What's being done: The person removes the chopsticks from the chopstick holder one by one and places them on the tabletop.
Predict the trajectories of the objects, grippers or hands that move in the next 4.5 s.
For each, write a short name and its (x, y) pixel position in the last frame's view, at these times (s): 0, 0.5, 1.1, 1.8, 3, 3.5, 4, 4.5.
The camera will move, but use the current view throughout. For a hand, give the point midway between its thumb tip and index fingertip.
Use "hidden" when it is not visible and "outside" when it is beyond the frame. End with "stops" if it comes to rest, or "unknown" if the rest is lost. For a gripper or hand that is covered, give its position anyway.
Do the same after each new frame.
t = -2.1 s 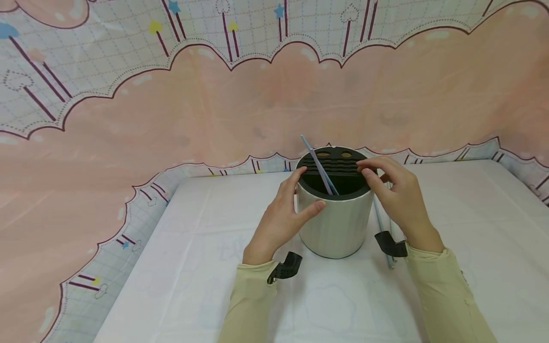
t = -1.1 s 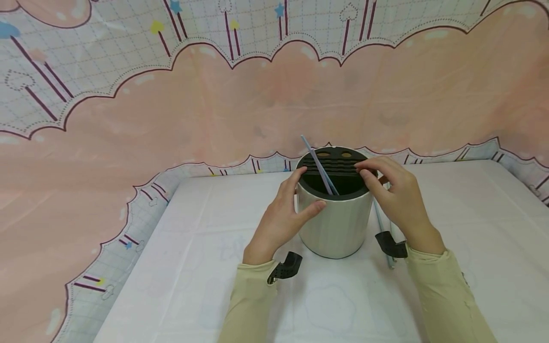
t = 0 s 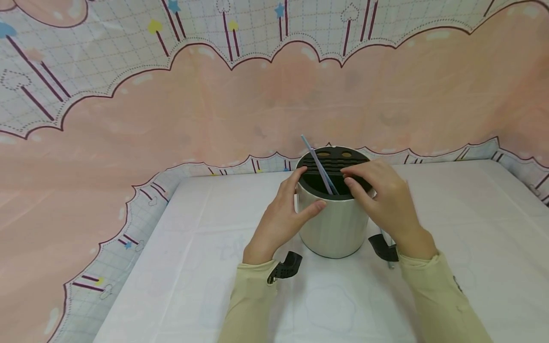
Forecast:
purple chopstick: (323, 175) (323, 175) (315, 173) (354, 161) (411, 151) (412, 151) (432, 152) (453, 150)
right hand: (340, 177) (325, 183) (322, 196) (339, 182) (389, 156) (388, 159) (408, 155) (442, 148)

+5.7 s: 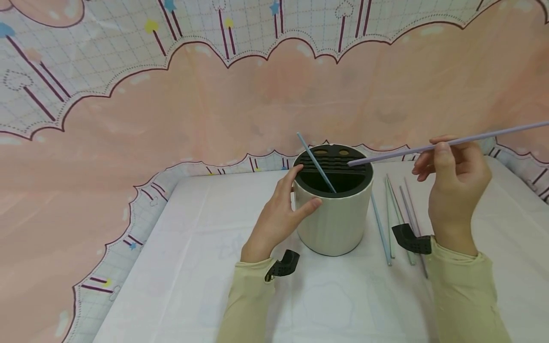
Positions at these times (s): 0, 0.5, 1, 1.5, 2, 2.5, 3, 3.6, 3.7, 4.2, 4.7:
purple chopstick: (448, 144) (448, 144) (440, 143) (431, 152) (433, 170) (468, 159) (438, 170) (430, 201) (427, 203) (424, 211) (425, 219)
right hand: (429, 144) (418, 145) (402, 147) (376, 154) (382, 161) (435, 150) (422, 179) (419, 208) (417, 211) (415, 211) (408, 180)

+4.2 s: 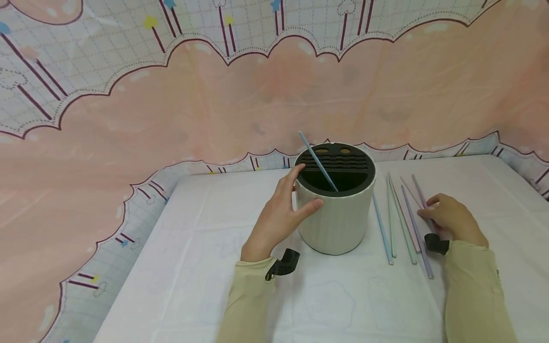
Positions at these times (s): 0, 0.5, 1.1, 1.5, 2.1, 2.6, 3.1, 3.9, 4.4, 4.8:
blue chopstick: (318, 161) (318, 161) (318, 161) (318, 161) (318, 161) (318, 161) (318, 161) (318, 161) (315, 157) (314, 171)
right hand: (417, 210) (410, 179) (377, 162) (365, 161) (345, 167) (336, 179) (333, 184) (328, 178) (325, 180) (325, 188)

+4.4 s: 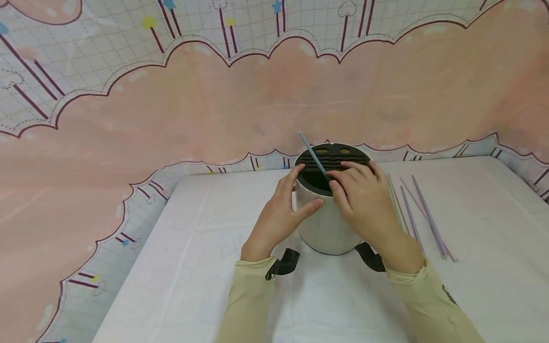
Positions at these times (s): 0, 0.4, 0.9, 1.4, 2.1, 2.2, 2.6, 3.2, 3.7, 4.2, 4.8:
blue chopstick: (315, 157) (313, 171) (319, 174) (332, 165) (339, 162) (340, 161) (338, 158) (338, 155) (347, 159) stops
right hand: (325, 178) (325, 187) (327, 191) (331, 190) (334, 188) (335, 186) (335, 185) (338, 181) (339, 188) stops

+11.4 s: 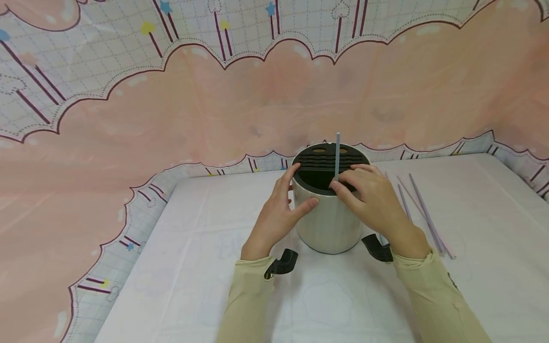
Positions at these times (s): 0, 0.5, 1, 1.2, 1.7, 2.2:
blue chopstick: (337, 158) (357, 152) (389, 147) (404, 148) (442, 143) hidden
right hand: (329, 186) (339, 177) (361, 162) (374, 157) (426, 142) unknown

